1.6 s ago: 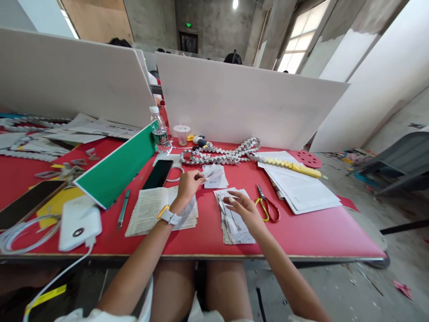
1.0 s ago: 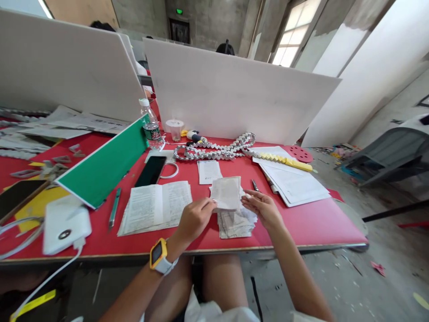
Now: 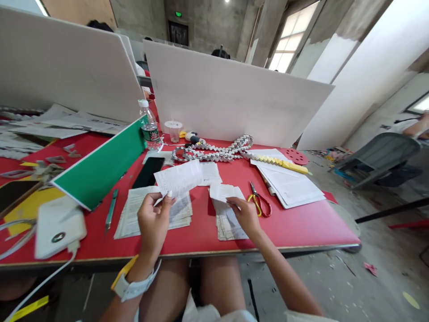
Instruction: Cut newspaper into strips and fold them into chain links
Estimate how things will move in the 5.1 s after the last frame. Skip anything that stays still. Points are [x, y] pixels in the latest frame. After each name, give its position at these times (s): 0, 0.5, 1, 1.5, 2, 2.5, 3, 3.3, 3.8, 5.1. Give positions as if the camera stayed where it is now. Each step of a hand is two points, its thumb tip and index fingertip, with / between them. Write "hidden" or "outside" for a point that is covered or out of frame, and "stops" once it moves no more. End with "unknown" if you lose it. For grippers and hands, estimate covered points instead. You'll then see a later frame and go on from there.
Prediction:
small printed paper piece: [178, 178] [236, 206] [239, 202] [241, 198] [235, 201] [207, 181] [232, 202] [237, 206] hidden hidden
small printed paper piece: [223, 197] [268, 171] [258, 195] [321, 195] [240, 205] [236, 207] hidden hidden hidden hidden
bunch of folded printed sheets: [209, 174] [209, 174] [209, 174] [209, 174] [209, 174] [209, 174] [209, 174] [209, 174] [207, 168] [213, 204]
left hand: [171, 195]/[165, 199] [231, 220]/[235, 222] [251, 201]/[235, 182] [242, 207]/[231, 193] [234, 216]/[228, 201] [205, 201]/[203, 190] [227, 215]/[217, 196] [225, 226]/[221, 207] [185, 220]/[190, 211] [214, 208]/[215, 204]
right hand: [233, 204]/[226, 202] [278, 188]/[282, 195] [263, 214]/[263, 222] [327, 213]/[329, 222] [251, 224]/[240, 220] [244, 231]/[238, 214] [248, 215]/[246, 201] [226, 185]/[229, 174] [210, 180]/[204, 172] [228, 224]/[225, 215]

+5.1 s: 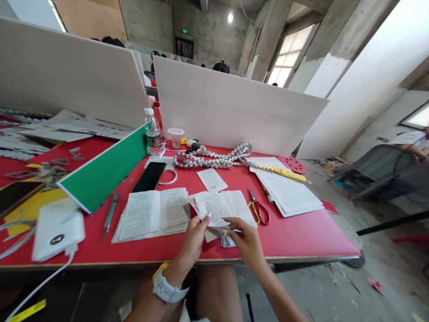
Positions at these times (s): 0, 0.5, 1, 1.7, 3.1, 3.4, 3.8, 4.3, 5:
bunch of folded printed sheets: [212, 210] [214, 211] [212, 215] [219, 221] [225, 215] [205, 218] [89, 202] [142, 201] [156, 207]
left hand: [213, 213]/[214, 210] [208, 210]/[212, 212] [204, 210]/[196, 197] [221, 228]/[219, 218] [204, 216]/[216, 210] [188, 214]/[189, 202] [105, 229]/[94, 209] [150, 218]/[151, 201] [154, 217]/[153, 207]
right hand: [227, 230]/[224, 221] [231, 229]/[245, 231] [240, 225]/[258, 236] [243, 227]/[251, 235] [229, 235]/[231, 214] [230, 214]/[227, 222] [177, 215]/[186, 198] [156, 219]/[187, 199] [170, 236]/[170, 218]

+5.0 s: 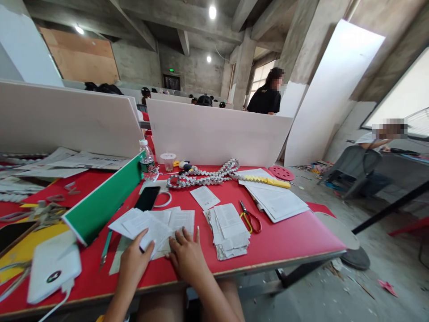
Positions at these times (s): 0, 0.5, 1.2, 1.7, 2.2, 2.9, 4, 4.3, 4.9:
bunch of folded printed sheets: [153, 229] [196, 228] [210, 230] [206, 222] [193, 220] [187, 224] [204, 213] [214, 213] [207, 205]
right hand: [168, 256]/[166, 238] [205, 229]/[207, 226] [223, 232]/[221, 228] [219, 229]/[225, 226] [213, 226]/[212, 230] [210, 210]/[212, 216] [218, 221]/[219, 220] [228, 221]/[226, 218] [237, 226]/[236, 219]

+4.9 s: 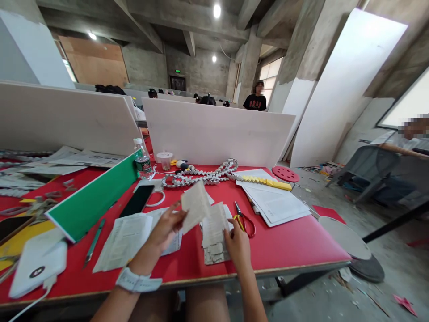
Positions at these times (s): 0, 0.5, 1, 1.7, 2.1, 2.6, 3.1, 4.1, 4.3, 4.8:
folded printed sheet: hidden [200, 194] [195, 193] [230, 223] [261, 214] [240, 227] [230, 225] [221, 235] [223, 234] [226, 233]
left hand: [190, 211]/[185, 202] [209, 204]/[207, 201] [197, 202]/[202, 199] [225, 236]/[229, 238] [214, 236]/[223, 229] [231, 223]/[226, 217] [222, 221]/[218, 211] [215, 222]/[213, 213] [212, 221]/[211, 217] [206, 214]/[214, 218]
right hand: [228, 229]/[228, 222] [246, 231]/[248, 221] [242, 235]/[241, 225] [238, 226]/[233, 222] [265, 224]/[266, 219] [244, 232]/[246, 224] [241, 225]/[243, 230] [214, 235]/[224, 234] [230, 223]/[233, 234] [241, 221]/[240, 228]

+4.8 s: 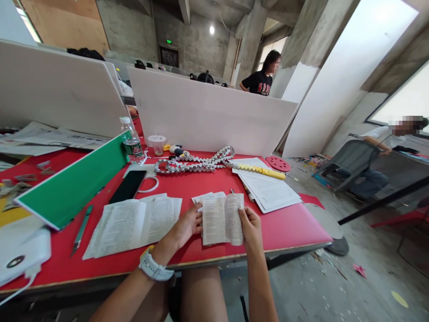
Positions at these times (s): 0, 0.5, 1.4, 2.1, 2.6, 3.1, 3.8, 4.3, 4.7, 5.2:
stack of wide creased printed sheets: [138, 225] [138, 225] [129, 229] [90, 216] [193, 206] [211, 210] [142, 208] [126, 212] [157, 209] [155, 221]
pile of cut paper pieces: [213, 215] [213, 215] [213, 215] [213, 215] [213, 215] [213, 215] [214, 212] [210, 192] stops
folded printed sheet: [223, 220] [148, 221] [140, 226] hidden hidden hidden hidden hidden hidden hidden
left hand: [203, 202]/[210, 206] [134, 215]/[125, 202] [120, 226]/[112, 220] [107, 229]/[79, 214] [191, 228]/[190, 215] [200, 219]/[199, 213] [129, 212]/[126, 205] [127, 215]/[127, 209] [157, 214]/[161, 208] [140, 222]/[143, 220]
right hand: [239, 208]/[237, 216] [227, 213]/[226, 214] [175, 214]/[177, 200] [200, 205]/[202, 203] [179, 226]/[189, 222] [193, 232]/[202, 214] [204, 245]/[205, 212] [181, 228]/[183, 199] [180, 212]/[185, 219] [187, 221]/[189, 212]

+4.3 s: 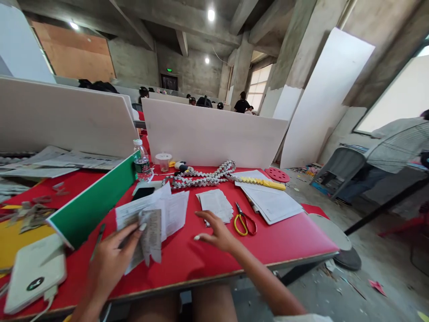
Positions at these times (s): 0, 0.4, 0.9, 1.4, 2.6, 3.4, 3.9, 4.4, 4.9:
stack of wide creased printed sheets: [153, 222] [180, 219] [178, 230] [177, 235] [174, 243] [173, 238] [177, 233] [178, 231] [188, 228]
left hand: [146, 228]/[143, 223] [172, 226]/[174, 220] [156, 235]/[157, 233] [153, 251]/[158, 237] [149, 261]/[134, 236] [160, 251]/[158, 244] [164, 246]/[162, 242] [167, 239]/[161, 236] [169, 238]/[157, 232]
right hand: [194, 239]/[194, 211] [193, 223]/[197, 230] [199, 231]/[199, 223] [204, 227]/[212, 233] [189, 248]/[194, 222] [183, 248]/[183, 237] [185, 242]/[181, 238] [185, 246]/[200, 217] [195, 229]/[196, 227]

